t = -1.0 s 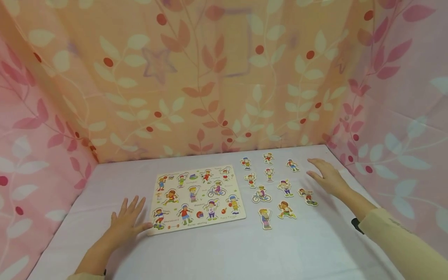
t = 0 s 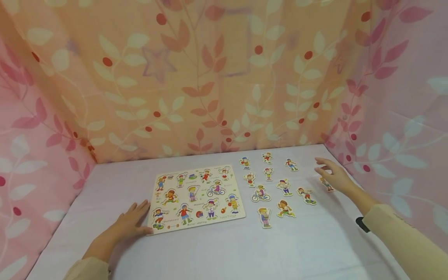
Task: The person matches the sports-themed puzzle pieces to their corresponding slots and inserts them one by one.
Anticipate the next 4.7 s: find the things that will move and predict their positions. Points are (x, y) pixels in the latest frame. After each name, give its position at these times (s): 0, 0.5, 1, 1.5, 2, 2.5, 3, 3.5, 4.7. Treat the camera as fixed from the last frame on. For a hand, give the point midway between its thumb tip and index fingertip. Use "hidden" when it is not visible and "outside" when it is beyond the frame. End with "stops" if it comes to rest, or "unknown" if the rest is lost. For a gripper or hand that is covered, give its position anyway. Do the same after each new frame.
puzzle piece of child in red shirt and blue shorts: (327, 184) (327, 184) (327, 184) (327, 184) (326, 183) (326, 181) (321, 177) (306, 175) (278, 173)
right hand: (315, 164) (322, 166) (326, 178) (329, 184) (327, 184) (328, 182) (321, 178) (305, 176) (277, 175)

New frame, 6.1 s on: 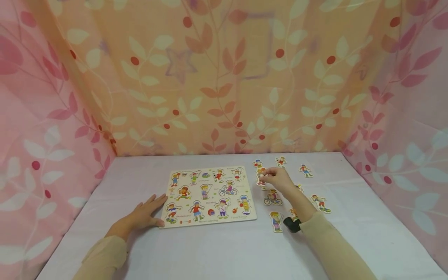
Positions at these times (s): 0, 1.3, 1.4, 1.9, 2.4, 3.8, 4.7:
puzzle piece of child in red shirt and blue shorts: (262, 177) (238, 178) (235, 178) (226, 178) (216, 179) (184, 176) (175, 180)
right hand: (260, 178) (235, 180) (232, 180) (223, 179) (213, 179) (179, 177) (174, 181)

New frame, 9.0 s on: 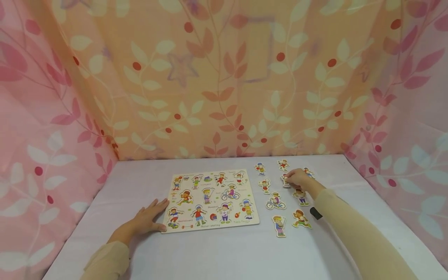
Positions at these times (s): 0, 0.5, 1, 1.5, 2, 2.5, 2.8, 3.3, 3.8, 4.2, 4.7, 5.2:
puzzle piece of child in green shirt: (281, 180) (280, 179) (268, 177) (254, 178) (243, 178) (232, 178) (225, 178) (212, 181) (202, 181) (197, 182) stops

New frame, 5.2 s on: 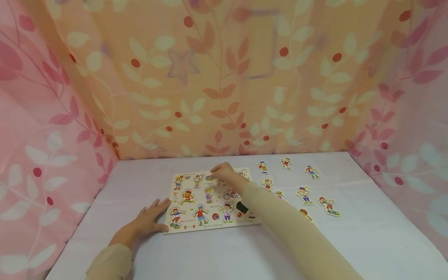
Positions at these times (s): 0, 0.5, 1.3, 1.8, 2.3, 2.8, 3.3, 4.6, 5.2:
right hand: (209, 175) (231, 168) (261, 167) (278, 171) (294, 172) (305, 167) (295, 161) (287, 166) (286, 164)

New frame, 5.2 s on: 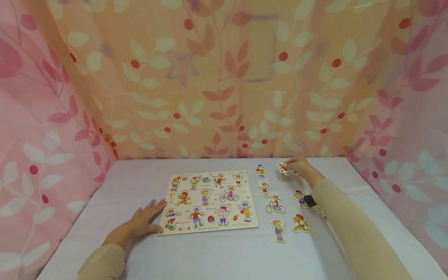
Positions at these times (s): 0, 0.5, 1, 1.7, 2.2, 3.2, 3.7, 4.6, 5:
puzzle piece of soccer player in red: (284, 167) (274, 172) (262, 176) (245, 177) (233, 179) (220, 180) stops
right hand: (283, 168) (274, 172) (261, 174) (245, 174) (233, 177) (218, 180) (220, 178) (252, 165) (263, 166)

